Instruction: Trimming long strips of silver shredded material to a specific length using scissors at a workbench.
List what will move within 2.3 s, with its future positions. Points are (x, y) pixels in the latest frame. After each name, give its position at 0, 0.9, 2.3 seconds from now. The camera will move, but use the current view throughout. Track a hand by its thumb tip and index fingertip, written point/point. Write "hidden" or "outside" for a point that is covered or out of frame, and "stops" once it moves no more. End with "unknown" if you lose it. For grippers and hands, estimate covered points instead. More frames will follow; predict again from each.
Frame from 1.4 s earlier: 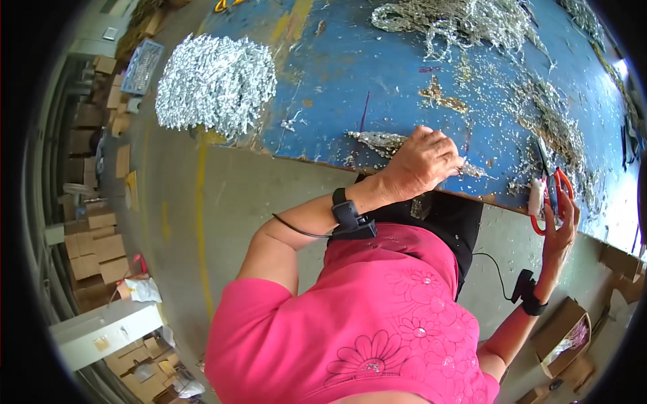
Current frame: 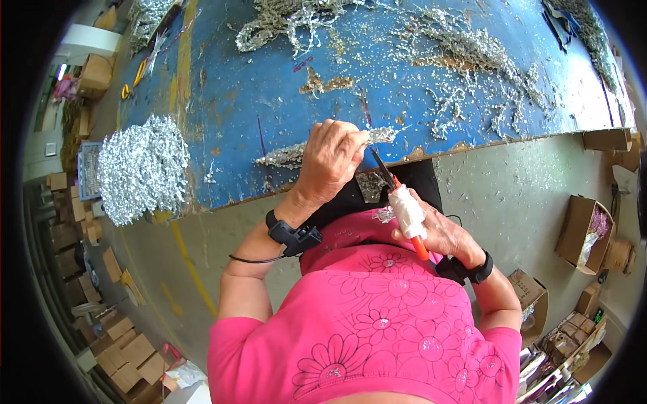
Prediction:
right hand: (385, 240)/(396, 200) (380, 224)/(394, 187) (397, 221)/(384, 197)

